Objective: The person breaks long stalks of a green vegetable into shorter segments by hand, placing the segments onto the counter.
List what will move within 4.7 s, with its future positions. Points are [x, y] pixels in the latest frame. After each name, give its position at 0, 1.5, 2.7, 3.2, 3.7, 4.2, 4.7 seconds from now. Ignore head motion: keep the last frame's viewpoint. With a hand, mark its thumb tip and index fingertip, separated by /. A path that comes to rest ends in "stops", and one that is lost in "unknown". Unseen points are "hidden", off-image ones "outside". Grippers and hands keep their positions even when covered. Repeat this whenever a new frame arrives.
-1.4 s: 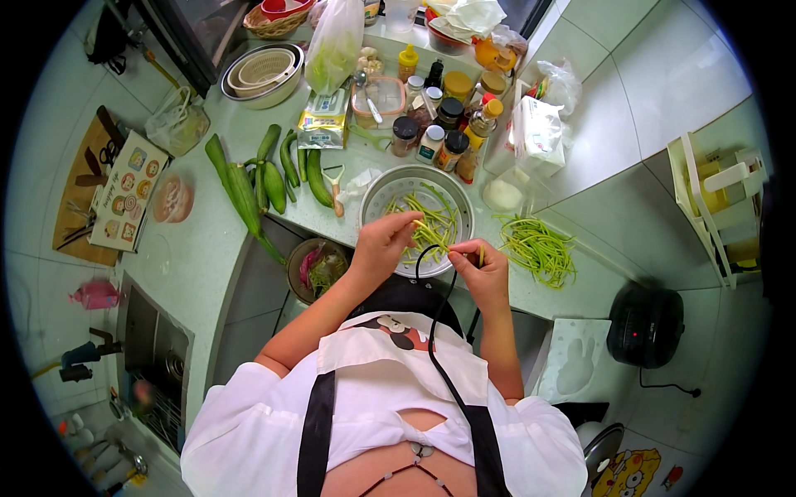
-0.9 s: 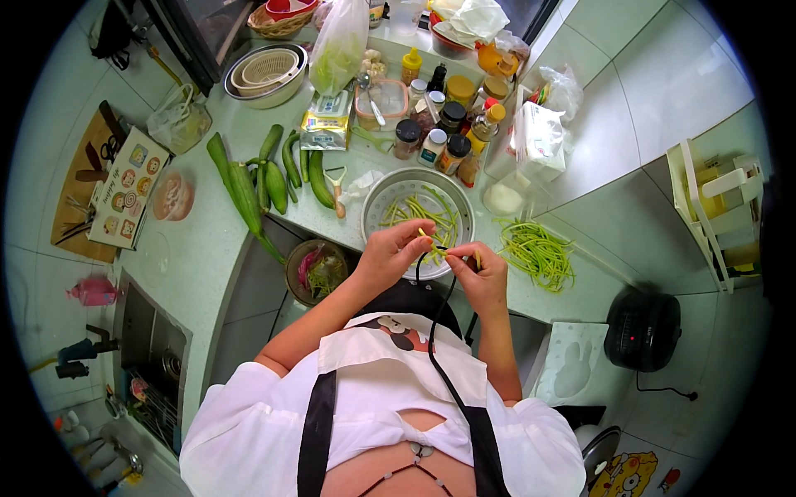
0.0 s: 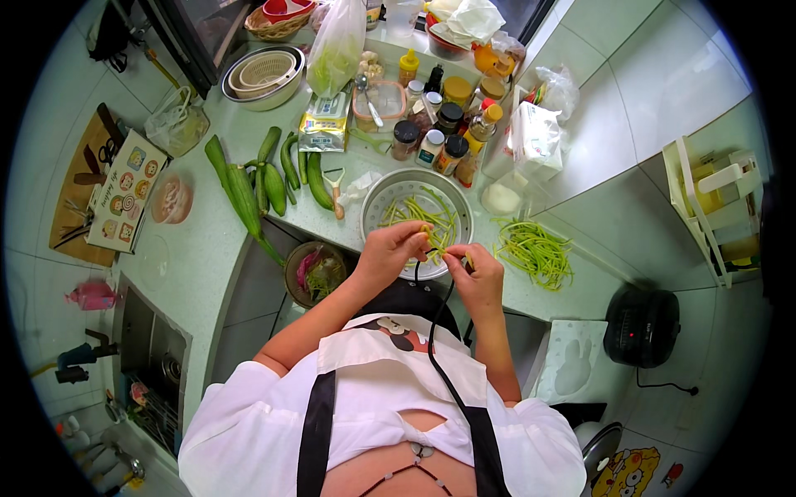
long green vegetable stalk: [439, 250] [450, 242] [443, 250] [448, 253] [458, 242] [450, 237] [448, 243]
left hand: [421, 236]/[429, 231] [430, 238]/[435, 249] [429, 240]/[437, 226] [431, 245]/[432, 242] [429, 244]/[436, 247] [424, 230]/[433, 230] [431, 242]/[435, 251]
right hand: [447, 258]/[451, 252] [464, 252]/[469, 249] [450, 260]/[456, 257] [458, 259]/[465, 255] [475, 246]/[482, 242] [461, 248]/[466, 245] [458, 244]/[462, 242]

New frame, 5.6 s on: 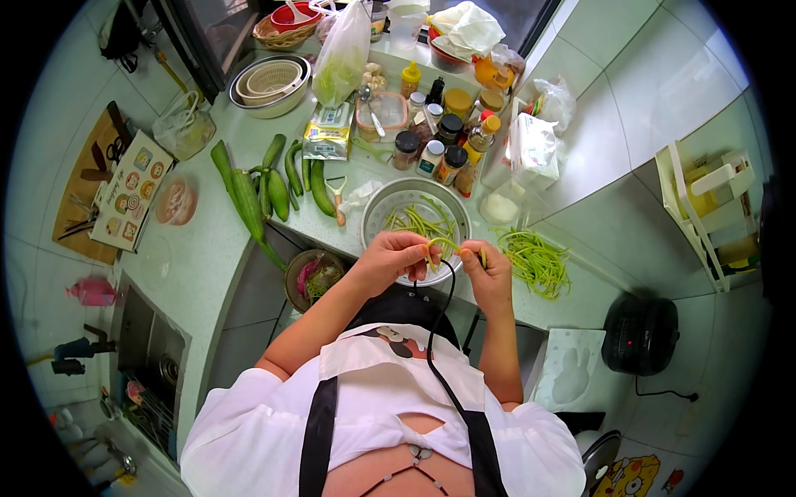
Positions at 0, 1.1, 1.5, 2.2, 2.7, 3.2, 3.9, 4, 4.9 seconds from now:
long green vegetable stalk: [446, 242] [437, 248] [436, 247] [436, 239] [433, 245] [434, 254] [436, 249] [436, 250] [443, 232]
left hand: [423, 247]/[432, 250] [412, 254]/[417, 248] [415, 252]/[420, 251] [422, 254]/[422, 251] [405, 238]/[413, 237] [423, 254]/[423, 250] [422, 259]/[424, 253] [419, 260]/[420, 254] [296, 268]/[293, 266]
right hand: [460, 252]/[459, 251] [454, 259]/[456, 253] [453, 256]/[453, 249] [452, 255]/[448, 240] [462, 250]/[460, 243] [439, 259]/[451, 249] [446, 254]/[449, 246] [447, 255]/[449, 248] [447, 229]/[452, 230]

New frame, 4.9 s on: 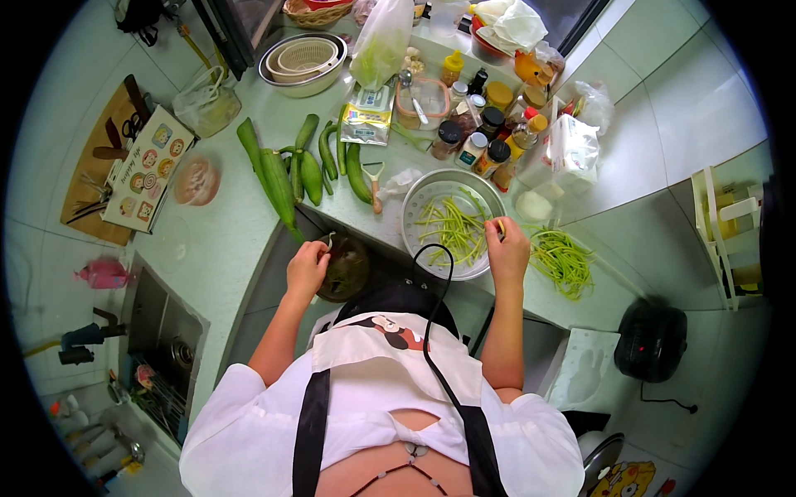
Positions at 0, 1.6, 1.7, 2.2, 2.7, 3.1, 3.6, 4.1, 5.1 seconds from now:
long green vegetable stalk: [484, 226] [475, 244] [475, 245] [476, 248] [464, 247] [469, 247] [471, 245] [467, 243] [487, 245]
left hand: [327, 255]/[324, 252] [444, 235]/[445, 227] [442, 235]/[444, 227] [449, 246]/[449, 242] [443, 224]/[444, 214] [455, 235]/[454, 210] [453, 242]/[456, 217] [452, 231]/[450, 203] [450, 237]/[461, 225]
right hand: [488, 224]/[493, 225] [486, 259]/[490, 243] [491, 260]/[494, 249] [490, 256]/[493, 248] [479, 261]/[480, 254] [481, 256]/[483, 249] [484, 253]/[485, 246] [482, 258]/[484, 250] [509, 252]/[507, 252]

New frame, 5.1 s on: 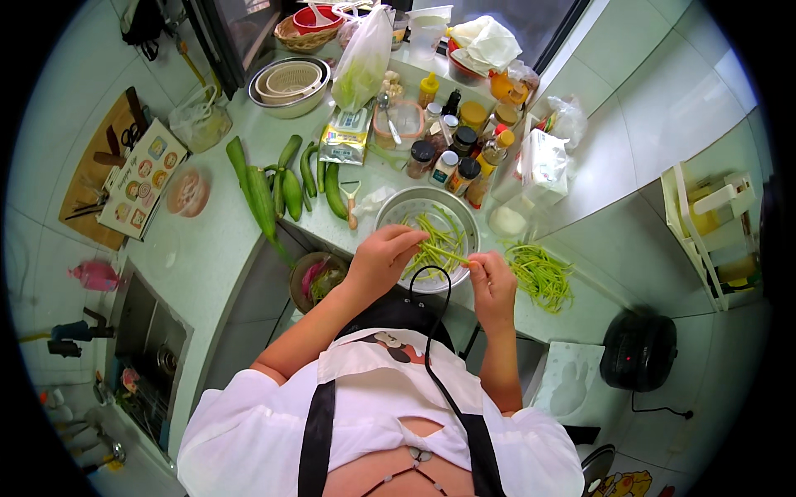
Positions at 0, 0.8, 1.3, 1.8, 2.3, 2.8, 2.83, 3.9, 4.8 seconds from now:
left hand: [414, 248]/[424, 237] [424, 247]/[432, 236] [436, 258]/[442, 242] [435, 255]/[439, 253] [427, 256]/[432, 251] [437, 274]/[436, 268] [440, 273]/[438, 268] [434, 242]/[439, 237] [440, 240]/[446, 235]
right hand: [470, 261]/[470, 262] [454, 272]/[457, 266] [460, 280]/[463, 276] [455, 280]/[459, 275] [473, 264]/[478, 262] [472, 258]/[473, 255] [473, 258]/[474, 255] [458, 274]/[460, 274] [453, 266]/[456, 266]

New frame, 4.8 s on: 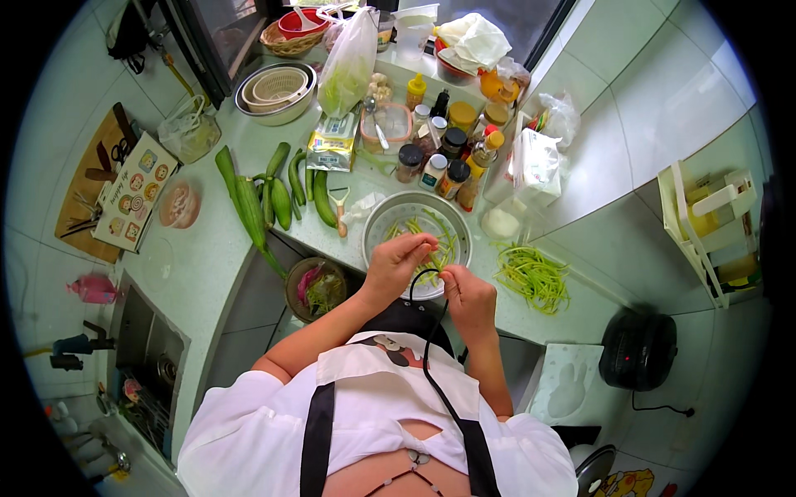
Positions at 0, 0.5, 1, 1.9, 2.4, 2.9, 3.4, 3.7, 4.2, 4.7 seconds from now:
long green vegetable stalk: [437, 265] [448, 255] [444, 255] [449, 307] [473, 280] [479, 260] [480, 264] [486, 267] [470, 273] [469, 264]
left hand: [428, 249]/[435, 243] [423, 251]/[429, 243] [423, 256]/[426, 256] [420, 254]/[427, 247] [378, 232]/[380, 226] [305, 282]/[305, 281] [299, 284]/[297, 284] [303, 268]/[302, 268] [412, 283]/[426, 271] [425, 276]/[418, 275]
right hand: [442, 275]/[445, 274] [463, 266]/[463, 266] [453, 262]/[459, 255] [441, 268]/[434, 279] [482, 263]/[468, 269] [507, 243]/[496, 240] [509, 245]/[497, 241] [511, 251]/[499, 246] [496, 249]/[482, 250] [498, 257]/[484, 259]

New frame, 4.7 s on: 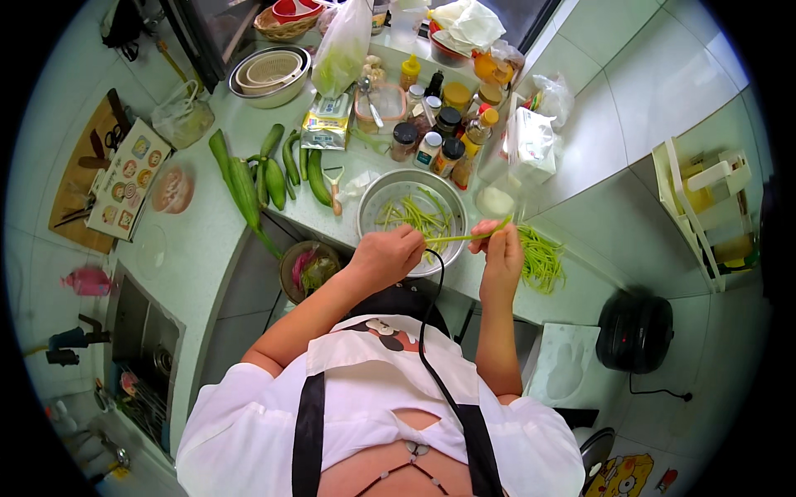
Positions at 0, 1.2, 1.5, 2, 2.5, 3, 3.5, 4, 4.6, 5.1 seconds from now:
long green vegetable stalk: [466, 237] [452, 230] [432, 224] hidden hidden hidden hidden hidden hidden hidden
long green vegetable stalk: hidden hidden hidden hidden [517, 231] [527, 213] [467, 219] [453, 223] [425, 230] [458, 227]
left hand: [422, 250]/[415, 249] [337, 252]/[333, 257] [312, 265]/[304, 270] [309, 265]/[298, 269] [331, 262]/[324, 265] [327, 259]/[323, 264] [388, 232]/[386, 231] [425, 227]/[429, 231] [421, 216]/[428, 219] [424, 235]/[423, 228]
right hand: [496, 228]/[481, 231] [464, 231]/[465, 228] [448, 235]/[455, 224] [494, 265]/[495, 259] [515, 243]/[516, 235] [548, 219]/[545, 211] [509, 227]/[505, 215] [480, 230]/[482, 221] [439, 248]/[444, 234] [477, 228]/[477, 225]

